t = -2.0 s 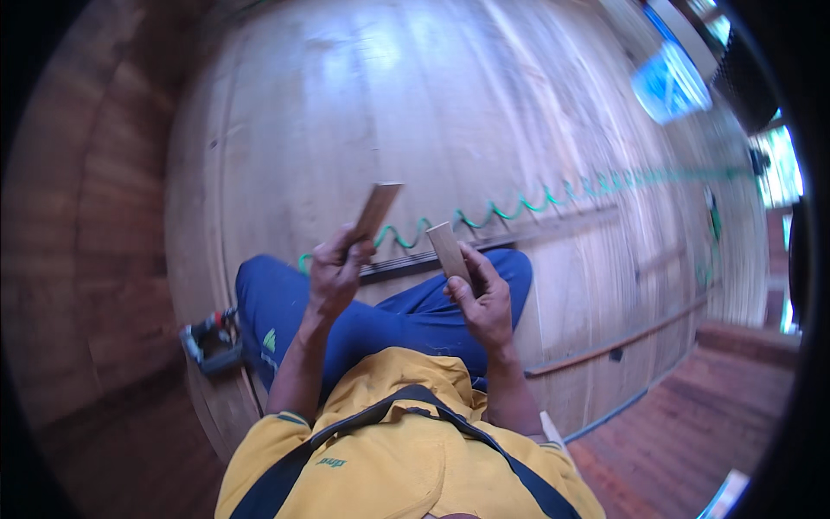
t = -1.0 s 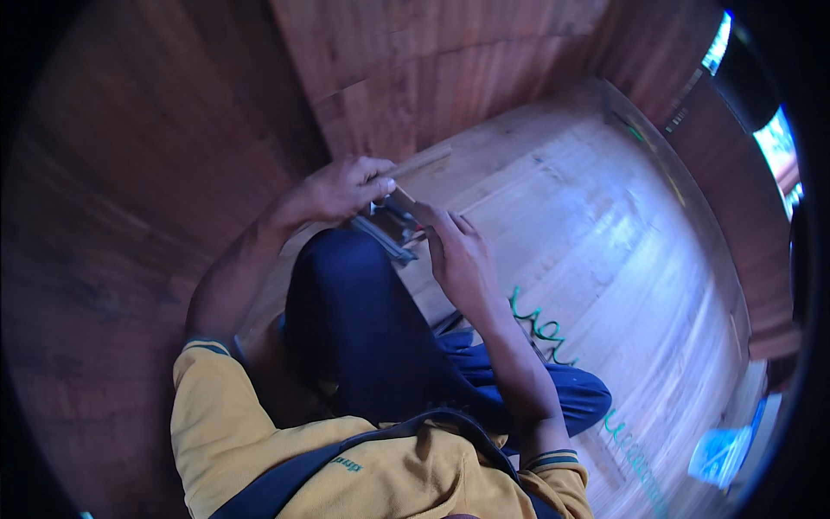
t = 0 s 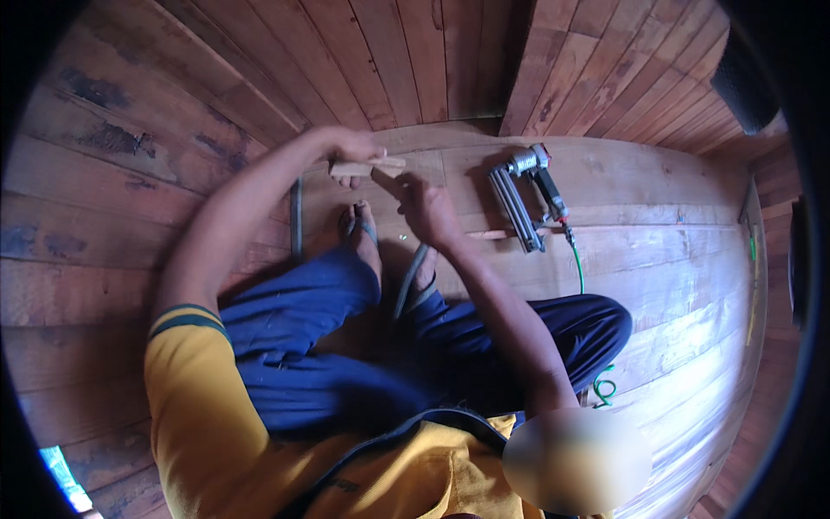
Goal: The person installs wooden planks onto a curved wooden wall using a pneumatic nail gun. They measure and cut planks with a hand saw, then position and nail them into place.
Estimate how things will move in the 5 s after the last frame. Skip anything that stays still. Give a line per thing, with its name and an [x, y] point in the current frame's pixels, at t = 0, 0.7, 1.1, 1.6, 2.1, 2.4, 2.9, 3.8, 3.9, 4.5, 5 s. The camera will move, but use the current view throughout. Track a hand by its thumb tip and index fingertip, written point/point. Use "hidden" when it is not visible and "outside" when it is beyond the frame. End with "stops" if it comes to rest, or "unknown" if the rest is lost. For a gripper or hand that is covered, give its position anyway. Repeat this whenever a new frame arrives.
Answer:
longer grooved wooden strip: [367, 167] [397, 196] [390, 205] [405, 180] [427, 180] [434, 180] [432, 179] [458, 187] [458, 191] [445, 202] [444, 204]
shorter flat wooden strip: [389, 184] [412, 187] [416, 191] [418, 181] [438, 176] [444, 178] [442, 176] [421, 205] [423, 207] hidden hidden
pneumatic nail gun: [529, 195] [529, 195] [529, 195] [529, 195] [529, 195] [529, 195] [529, 195] [592, 139] [601, 120] [487, 191] [480, 193]
left hand: [381, 153]/[369, 171] [387, 201]/[389, 205] [380, 208]/[388, 209] [389, 190]/[396, 185] [413, 182]/[418, 173] [419, 181]/[424, 173] [417, 180]/[421, 173] [440, 193]/[443, 186] stops
right hand: [405, 193]/[400, 182] [418, 234]/[407, 208] [418, 233]/[407, 213] [419, 226]/[414, 206] [431, 204]/[426, 188] [435, 205]/[431, 185] [482, 189]/[489, 176] [588, 154]/[597, 137] [598, 142]/[608, 120] [492, 208]/[497, 178] [485, 210]/[488, 179]

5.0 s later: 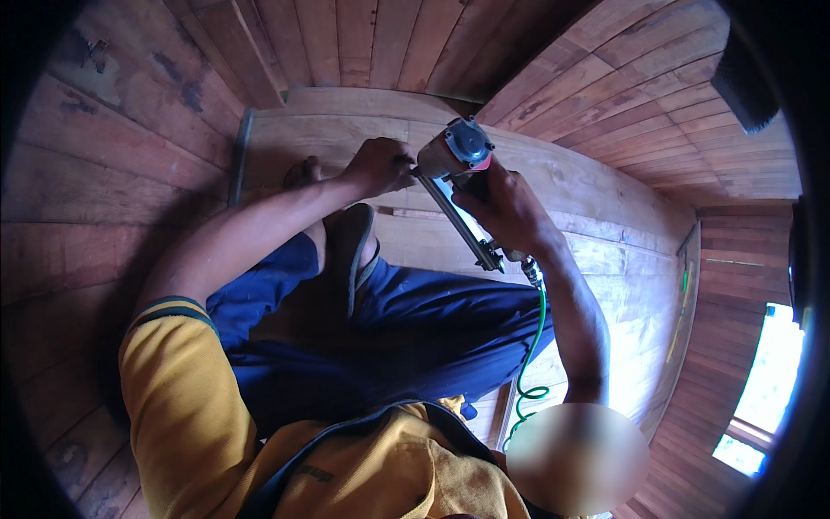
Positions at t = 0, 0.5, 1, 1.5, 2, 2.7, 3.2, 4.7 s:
longer grooved wooden strip: [406, 179] [407, 179] [407, 178] [406, 178] [401, 177] [411, 146] [382, 140] [372, 125]
shorter flat wooden strip: hidden hidden hidden hidden hidden [388, 175] [388, 175] [442, 131]
pneumatic nail gun: [460, 179] [461, 179] [463, 178] [463, 179] [459, 179] [531, 192] [532, 242] [526, 234]
left hand: [406, 167]/[407, 162] [403, 165]/[400, 164] [404, 166]/[408, 161] [405, 167]/[408, 160] [395, 166]/[394, 162] [387, 142]/[381, 152] [363, 139]/[355, 162] [360, 135]/[372, 145]
right hand: [460, 197]/[469, 166] [458, 197]/[468, 168] [459, 197]/[469, 169] [461, 198]/[471, 167] [459, 198]/[468, 169] [535, 195]/[537, 189] [554, 236]/[544, 233] [419, 175]/[417, 167]

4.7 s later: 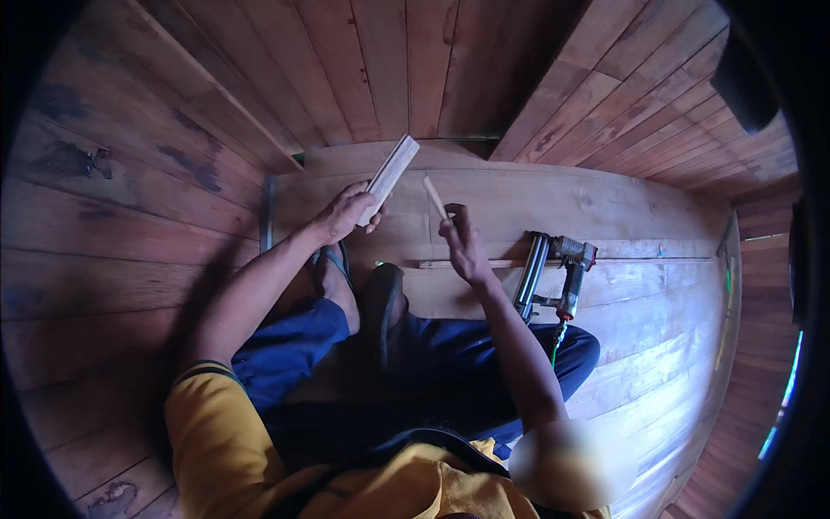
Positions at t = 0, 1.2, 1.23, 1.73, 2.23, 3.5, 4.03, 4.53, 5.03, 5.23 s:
longer grooved wooden strip: [386, 179] [418, 183] [418, 183] [425, 178] [422, 184] [290, 136] [279, 145] [287, 148] [293, 150] [293, 151]
shorter flat wooden strip: [437, 201] [435, 220] [435, 220] [440, 221] [437, 219] [312, 129] [308, 131] [320, 137] [327, 140] [328, 140]
left hand: [376, 192]/[389, 199] [402, 213]/[398, 191] [404, 214]/[400, 191] [410, 212]/[405, 189] [403, 220]/[398, 205] [325, 220]/[307, 214] [361, 246]/[357, 218] stops
right hand: [440, 224]/[438, 214] [430, 241]/[425, 230] [431, 241]/[425, 230] [435, 241]/[425, 223] [432, 242]/[428, 221] [324, 139]/[324, 137] [315, 150]/[312, 143] [313, 158]/[309, 149] [313, 164]/[315, 154] [313, 168]/[315, 152]

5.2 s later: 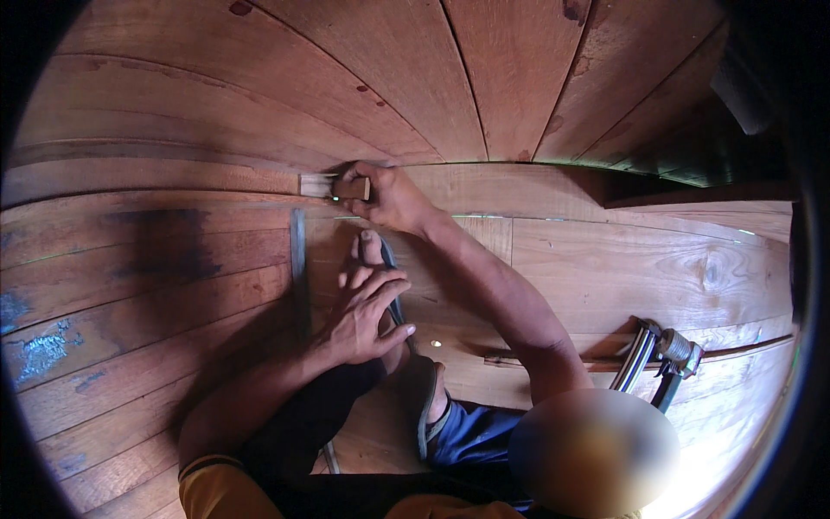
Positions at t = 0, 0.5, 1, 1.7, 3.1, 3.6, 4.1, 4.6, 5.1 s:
shorter flat wooden strip: [353, 188] [343, 186] [339, 186] [332, 185] [327, 184] [328, 189] [314, 184] [312, 182] [320, 182]
right hand: [347, 208]/[349, 183] [344, 201]/[350, 174] [340, 198]/[348, 179] [332, 196]/[346, 172] [341, 184]/[344, 175] [339, 193]/[344, 178] [330, 191]/[329, 169] [331, 191]/[331, 182] [327, 194]/[338, 200]

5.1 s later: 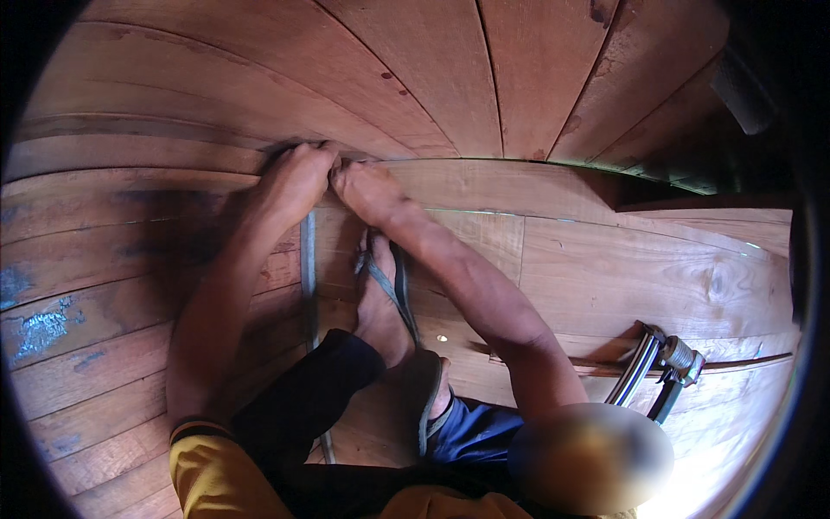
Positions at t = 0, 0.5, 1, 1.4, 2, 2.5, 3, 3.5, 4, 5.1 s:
shorter flat wooden strip: [333, 171] [364, 181] [362, 185] [362, 184] [357, 183] [353, 183] [346, 181] [339, 181] hidden hidden
left hand: [321, 171]/[330, 157] [316, 174]/[322, 162] [309, 166]/[314, 163] [312, 171]/[319, 156] [373, 200]/[373, 176] [401, 271]/[394, 253] [357, 241]/[344, 225] [349, 223]/[332, 205] [369, 220]/[365, 226] [367, 229]/[332, 189]
right hand: [339, 183]/[350, 190] [380, 192]/[381, 170] [373, 203]/[382, 186] [369, 201]/[376, 180] [359, 194]/[355, 174] [355, 198]/[353, 175] [346, 197]/[351, 173] [353, 187]/[353, 179] [352, 180]/[352, 181] [339, 190]/[347, 172]

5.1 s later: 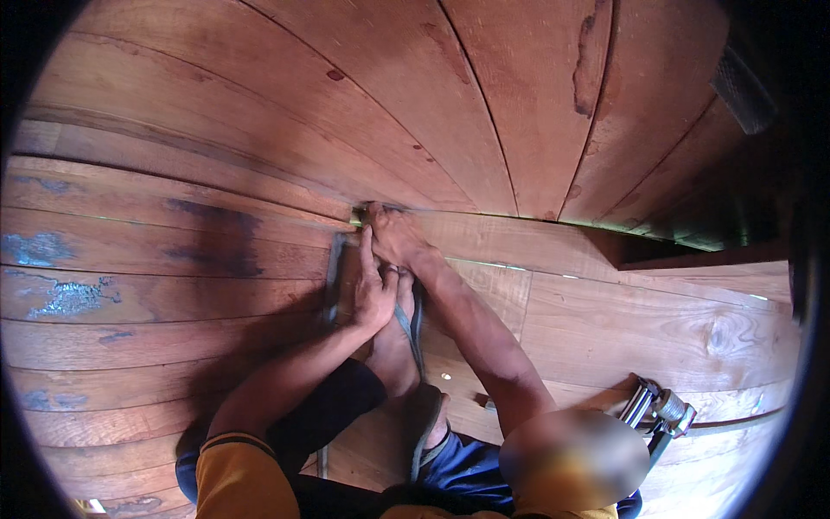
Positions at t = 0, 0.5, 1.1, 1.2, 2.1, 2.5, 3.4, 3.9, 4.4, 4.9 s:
left hand: [390, 268]/[364, 228] [392, 271]/[362, 227] [391, 272]/[364, 229] [390, 272]/[363, 230] [395, 268]/[363, 229] [378, 263]/[357, 225] [344, 232]/[348, 221] [354, 225]/[352, 220] [343, 225]/[341, 223] [293, 207]/[289, 202]
right hand: [370, 230]/[379, 213] [368, 226]/[379, 219] [375, 225]/[384, 222] [376, 225]/[385, 221] [379, 217]/[385, 226] [380, 217]/[386, 219] [374, 218]/[380, 214] [376, 212]/[383, 211] [380, 212]/[385, 212] [413, 222]/[406, 217]

